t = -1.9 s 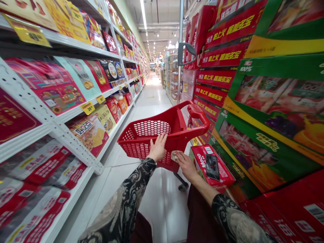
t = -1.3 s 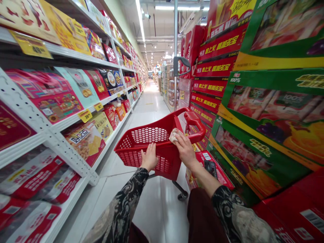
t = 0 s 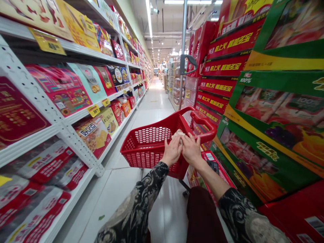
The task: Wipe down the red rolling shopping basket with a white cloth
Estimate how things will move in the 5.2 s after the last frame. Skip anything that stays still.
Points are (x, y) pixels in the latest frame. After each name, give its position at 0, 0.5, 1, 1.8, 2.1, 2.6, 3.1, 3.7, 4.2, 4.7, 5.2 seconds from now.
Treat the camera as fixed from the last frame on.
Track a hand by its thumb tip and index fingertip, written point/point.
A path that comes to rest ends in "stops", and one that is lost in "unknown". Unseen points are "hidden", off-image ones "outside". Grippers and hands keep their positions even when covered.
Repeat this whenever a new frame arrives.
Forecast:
white cloth: (178, 135) (159, 144) (156, 147) (145, 147) (129, 149) (151, 147) (180, 141) (198, 138) (189, 138) (165, 145) (145, 149)
left hand: (180, 146)/(181, 136) (158, 150)/(161, 141) (153, 151)/(158, 142) (143, 151)/(144, 144) (127, 155)/(129, 146) (147, 153)/(151, 143) (174, 149)/(179, 139) (193, 143)/(198, 134) (184, 145)/(189, 136) (163, 152)/(168, 143) (145, 158)/(149, 148)
right hand: (184, 143)/(180, 136) (190, 141)/(187, 136) (191, 142)/(187, 136) (191, 142)/(188, 137) (191, 142)/(188, 136) (193, 142)/(192, 134) (196, 144)/(194, 135) (207, 145)/(205, 134) (206, 148)/(204, 138) (205, 158)/(201, 148) (197, 161)/(193, 152)

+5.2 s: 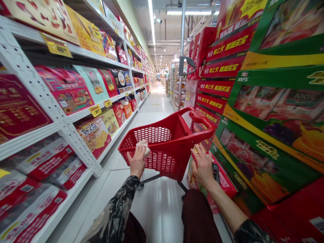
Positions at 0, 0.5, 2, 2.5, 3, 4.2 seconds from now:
white cloth: (144, 147) (145, 149) (170, 171) (179, 144) (179, 143) (143, 168)
left hand: (143, 156)/(147, 146) (144, 158)/(149, 149) (172, 170)/(176, 171) unknown
right hand: (195, 159)/(191, 150) (190, 163)/(185, 156) (177, 175)/(169, 166) (185, 152)/(177, 147) (184, 151)/(177, 145) (149, 173)/(141, 167)

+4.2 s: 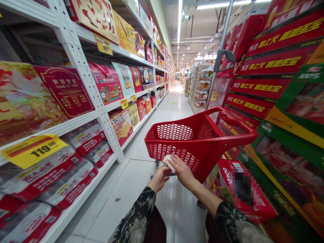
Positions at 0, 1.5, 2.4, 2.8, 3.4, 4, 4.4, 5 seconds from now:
white cloth: (169, 162) (161, 157) (168, 145) (175, 158) (182, 160) (188, 160) (196, 153) (218, 141)
left hand: (170, 168)/(171, 165) (150, 166)/(151, 152) (159, 162)/(160, 148) (162, 165)/(164, 151) (171, 168)/(174, 152) (180, 169)/(182, 153) (187, 165)/(187, 149) (192, 166)/(193, 150)
right hand: (174, 168)/(167, 161) (162, 164)/(158, 161) (170, 153)/(165, 149) (177, 166)/(173, 161) (183, 168)/(179, 164) (191, 169)/(186, 165) (200, 161)/(193, 156) (224, 152)/(216, 145)

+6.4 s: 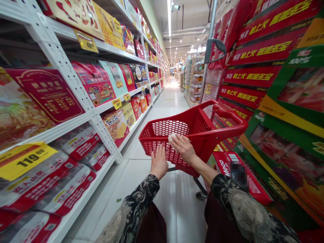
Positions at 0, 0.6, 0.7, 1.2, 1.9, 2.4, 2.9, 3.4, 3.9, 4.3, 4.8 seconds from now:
white cloth: (172, 139) (161, 140) (159, 138) (154, 149) (146, 146) (153, 151) (168, 150) (178, 138) (198, 124) (200, 137) (230, 120)
left hand: (164, 162)/(164, 146) (155, 165)/(156, 150) (153, 164)/(154, 148) (148, 163)/(147, 149) (141, 165)/(141, 150) (146, 162)/(145, 148) (160, 158)/(159, 144) unknown
right hand: (176, 147)/(170, 143) (165, 150)/(159, 146) (162, 147)/(156, 143) (157, 157)/(152, 154) (148, 154)/(144, 152) (152, 158)/(150, 155) (169, 158)/(166, 155) (181, 146)/(175, 141) (201, 136)/(193, 129) (208, 145)/(199, 139) (227, 131)/(225, 121)

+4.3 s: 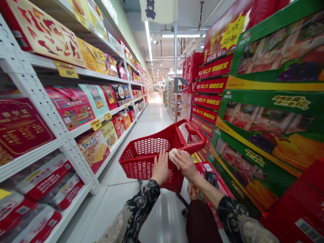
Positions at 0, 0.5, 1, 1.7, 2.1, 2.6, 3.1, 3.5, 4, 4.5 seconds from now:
red rolling shopping basket: (161, 155) (160, 155) (158, 158) (152, 155) (153, 154) (153, 154) (146, 156) (146, 158) stops
white cloth: (173, 155) (194, 139) (196, 139) (180, 141) (172, 145) (177, 147) (160, 154) (155, 159) (153, 160) (152, 163)
left hand: (165, 168)/(167, 153) (158, 164)/(159, 153) (160, 166)/(162, 156) (155, 172)/(155, 156) (157, 168)/(156, 155) (174, 151)/(174, 146) (155, 158)/(158, 154) (148, 162)/(152, 157) (147, 166)/(151, 159) (145, 169)/(151, 161)
right hand: (180, 161)/(172, 157) (193, 148)/(190, 140) (195, 143)/(193, 139) (178, 146)/(176, 142) (167, 152)/(165, 147) (180, 148)/(177, 140) (178, 152)/(174, 145) (177, 154)/(174, 144) (171, 158)/(167, 148) (166, 161)/(162, 151)

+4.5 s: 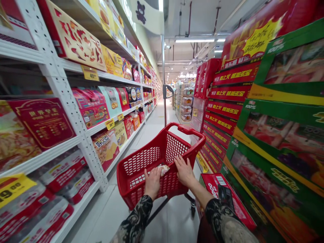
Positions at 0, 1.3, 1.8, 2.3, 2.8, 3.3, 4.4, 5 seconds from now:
red rolling shopping basket: (158, 166) (152, 184) (154, 187) (154, 191) (156, 193) (163, 185) stops
white cloth: (164, 169) (159, 198) (165, 206) (168, 215) (151, 216) (151, 205) (163, 205) (170, 201)
left hand: (156, 175)/(162, 167) (150, 209)/(158, 194) (155, 219)/(163, 204) (160, 222)/(168, 212) (146, 222)/(153, 213) (146, 211)/(152, 201) (158, 215)/(161, 199) (170, 216)/(167, 197)
right hand: (179, 169)/(174, 158) (173, 190)/(167, 176) (165, 207)/(161, 191) (177, 208)/(169, 198) (181, 206)/(174, 202) (188, 200)/(180, 189) (167, 220)/(164, 200) (169, 204)/(172, 190)

